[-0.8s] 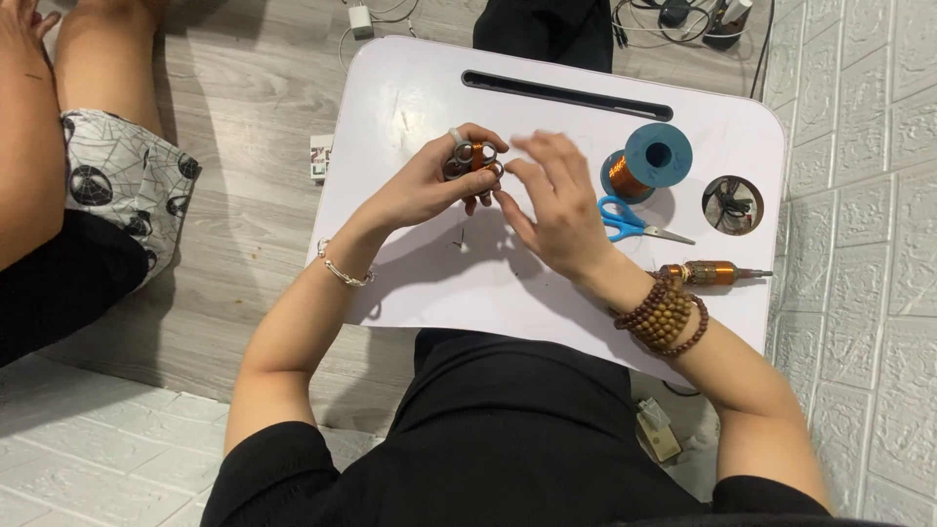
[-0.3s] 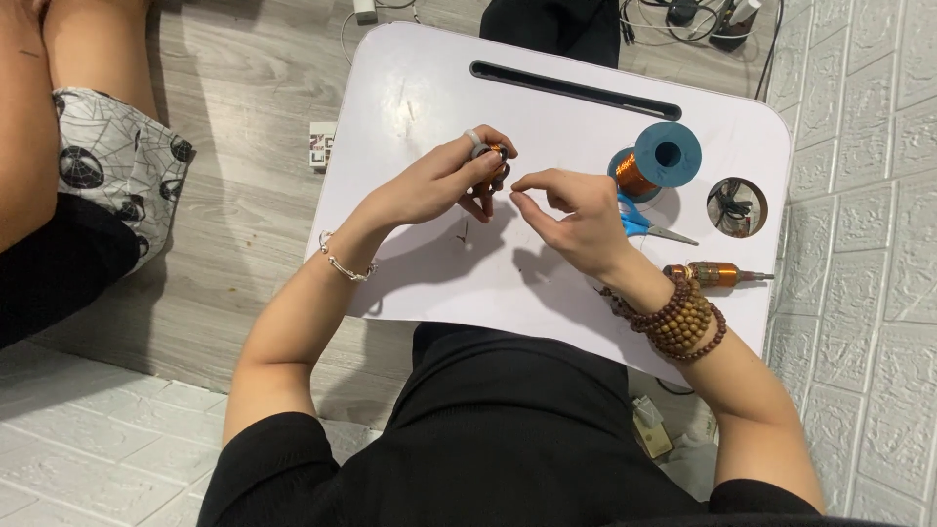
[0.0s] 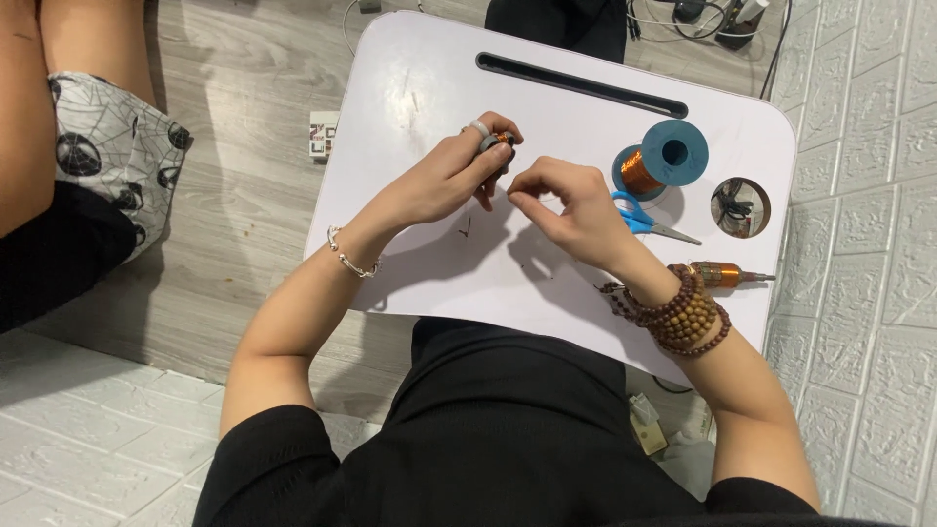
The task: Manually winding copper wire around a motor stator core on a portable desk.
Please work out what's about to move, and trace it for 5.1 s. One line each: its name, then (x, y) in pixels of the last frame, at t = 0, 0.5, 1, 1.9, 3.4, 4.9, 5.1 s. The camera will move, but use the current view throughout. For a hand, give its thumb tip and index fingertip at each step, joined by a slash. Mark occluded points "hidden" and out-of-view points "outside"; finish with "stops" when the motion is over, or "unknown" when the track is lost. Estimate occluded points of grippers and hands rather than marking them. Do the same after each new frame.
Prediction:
motor stator core with copper wire winding: (496, 151) (494, 152) (509, 174) (508, 170) (499, 135) (522, 142) (524, 139)
left hand: (502, 144)/(520, 141) (511, 167)/(516, 147) (512, 138)/(540, 169) (518, 158)/(529, 164) (525, 135)/(524, 132) (535, 135)/(528, 156) (534, 138)/(524, 157)
right hand: (516, 194)/(506, 192) (508, 196)/(506, 202) (511, 191)/(510, 183) (527, 203)/(519, 199) (522, 161)/(511, 147) (541, 156)/(535, 154) (537, 157)/(537, 151)

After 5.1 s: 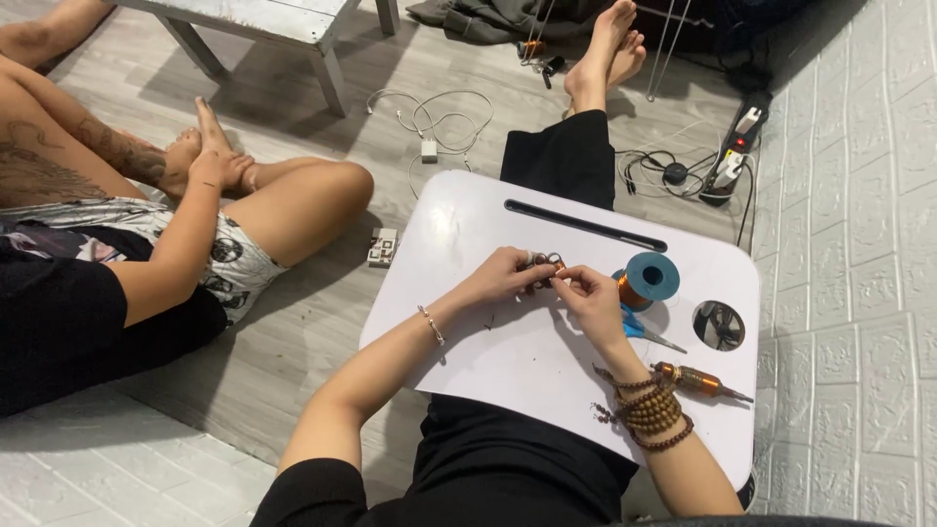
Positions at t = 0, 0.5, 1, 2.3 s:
motor stator core with copper wire winding: (545, 271) (548, 266) (553, 269) (531, 252)
left hand: (552, 271)/(544, 284) (554, 271)/(538, 286) (560, 277)/(534, 289) (542, 262)/(541, 252)
right hand: (554, 285)/(555, 280) (557, 283)/(556, 276) (565, 285)/(561, 284) (573, 284)/(575, 287)

